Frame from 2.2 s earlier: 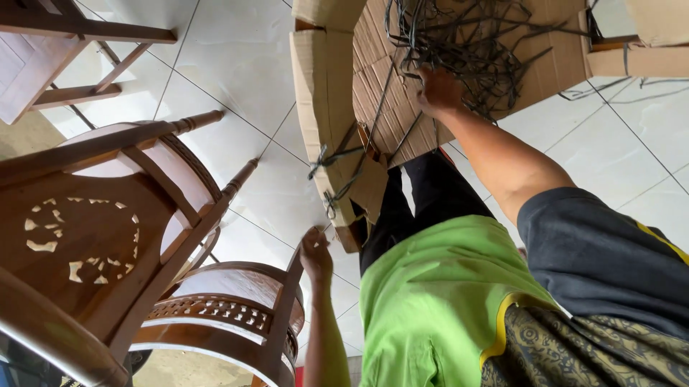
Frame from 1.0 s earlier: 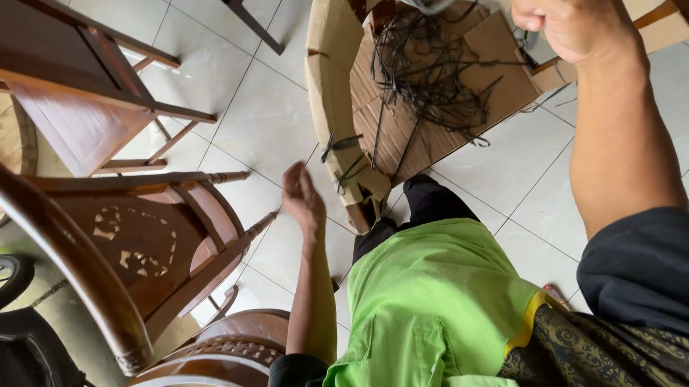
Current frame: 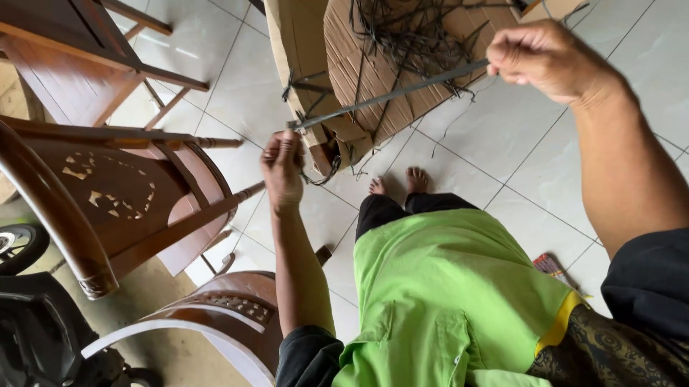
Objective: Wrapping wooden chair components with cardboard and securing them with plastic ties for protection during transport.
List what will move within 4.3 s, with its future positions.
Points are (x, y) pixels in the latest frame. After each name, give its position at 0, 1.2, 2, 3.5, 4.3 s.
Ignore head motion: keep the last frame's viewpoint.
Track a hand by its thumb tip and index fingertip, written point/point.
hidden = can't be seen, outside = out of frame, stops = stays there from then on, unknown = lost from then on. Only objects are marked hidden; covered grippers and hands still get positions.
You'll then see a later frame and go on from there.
dark gray plastic tie strip: (382, 98) (273, 97) (268, 55) (296, 97) (297, 78)
left hand: (290, 135)/(298, 145) (266, 114)/(280, 123) (258, 63)/(261, 72) (276, 82)/(284, 87) (271, 49)/(276, 51)
right hand: (489, 58)/(494, 74) (287, 82)/(296, 88) (277, 36)/(298, 21) (273, 32)/(286, 56) (310, 40)/(312, 45)

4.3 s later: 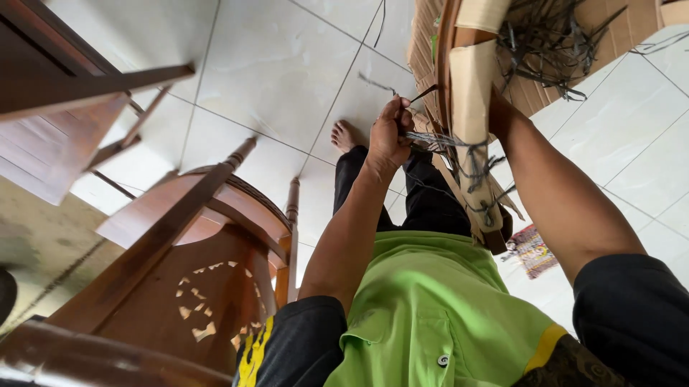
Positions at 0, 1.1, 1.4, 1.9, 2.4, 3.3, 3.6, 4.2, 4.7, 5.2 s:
dark gray plastic tie strip: (439, 140) (528, 148) (513, 142) (487, 130) (479, 125) (453, 118) (469, 151) (475, 122) (472, 136) (487, 126)
left hand: (396, 97)/(408, 103) (491, 140)/(487, 149) (505, 142)/(505, 145) (503, 131)/(489, 145) (479, 115)/(473, 133) (451, 94)/(448, 101) (460, 110)/(454, 94) (453, 131)/(447, 137) (420, 130)/(418, 145) (425, 104)/(432, 120)
right hand: (458, 89)/(447, 86) (567, 149)/(552, 150) (526, 143)/(522, 145) (512, 126)/(504, 116) (475, 124)/(498, 94) (473, 140)/(460, 126) (489, 149)/(477, 149) (499, 108)/(507, 116) (540, 122)/(513, 130) (567, 96)/(549, 107)

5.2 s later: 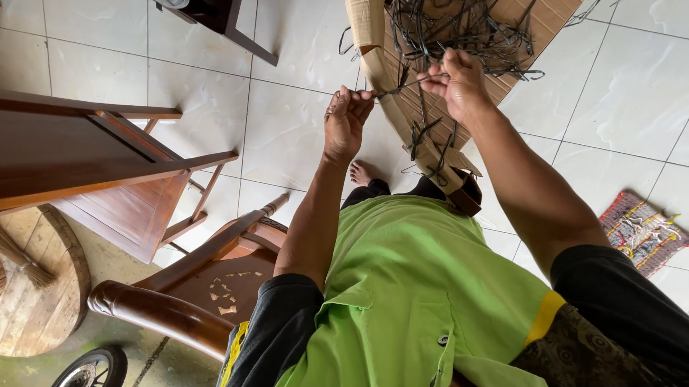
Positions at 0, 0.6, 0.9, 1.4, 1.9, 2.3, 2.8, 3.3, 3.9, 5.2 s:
dark gray plastic tie strip: (392, 90) (400, 78) (386, 77) (388, 88) (385, 85) (384, 90) (385, 90) (383, 89) (394, 79) (394, 79)
left hand: (343, 90)/(354, 100) (400, 90)/(399, 84) (394, 86)/(395, 86) (387, 80)/(382, 90) (383, 79)/(373, 75) (379, 94)/(373, 77) (376, 94)/(382, 87) (372, 97)/(371, 100) (395, 77)/(360, 63) (388, 66)/(358, 61)
right hand: (443, 52)/(437, 64) (401, 55)/(414, 72) (396, 71)/(383, 67) (412, 91)/(402, 91) (387, 83)/(394, 71) (389, 89)/(386, 85) (392, 94)/(389, 96) (398, 80)/(407, 88) (439, 96)/(435, 106) (486, 48)/(489, 41)

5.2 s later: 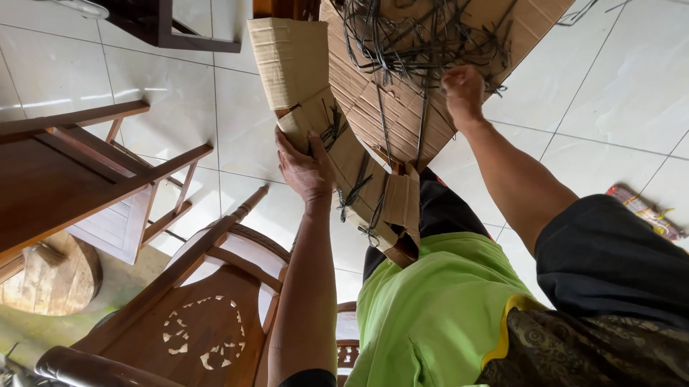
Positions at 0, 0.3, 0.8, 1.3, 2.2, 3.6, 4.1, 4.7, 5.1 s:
dark gray plastic tie strip: (441, 77) (450, 47) (363, 173) (297, 227) (268, 94) (288, 92) (307, 109) (268, 86) (256, 78)
left hand: (310, 135)/(279, 127) (310, 135)/(280, 124) (323, 168)/(261, 149) (260, 224)/(256, 229) (204, 109)/(208, 113) (272, 76)/(271, 63) (281, 73)/(282, 87) (253, 78)/(250, 94) (238, 66)/(238, 76)
right hand: (442, 80)/(445, 73) (460, 42)/(467, 26) (400, 201)/(407, 183) (333, 240)/(336, 224) (329, 58)/(324, 61) (246, 23)/(255, 41) (252, 31)/(254, 33) (261, 80)/(257, 54) (269, 79)/(269, 79)

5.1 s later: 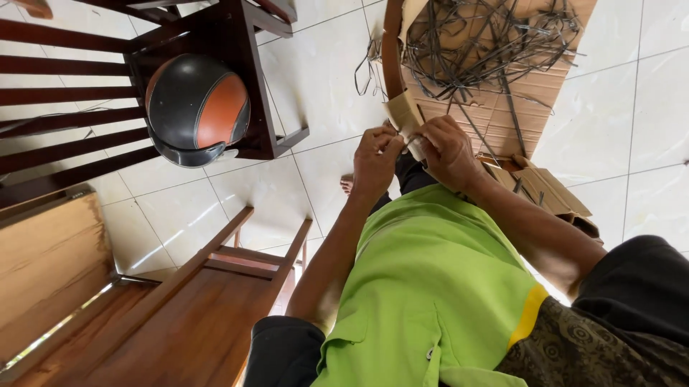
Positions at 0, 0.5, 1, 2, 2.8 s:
dark gray plastic tie strip: (410, 141) (429, 141) (427, 113) (420, 131) (411, 129)
left hand: (400, 138)/(400, 146) (405, 124)/(414, 138) (414, 127)/(416, 128) (415, 123)/(418, 135) (403, 120)/(409, 127)
right hand: (417, 137)/(415, 137) (410, 129)/(413, 143) (456, 109)/(444, 107) (433, 130)/(435, 131) (427, 128)/(431, 135)

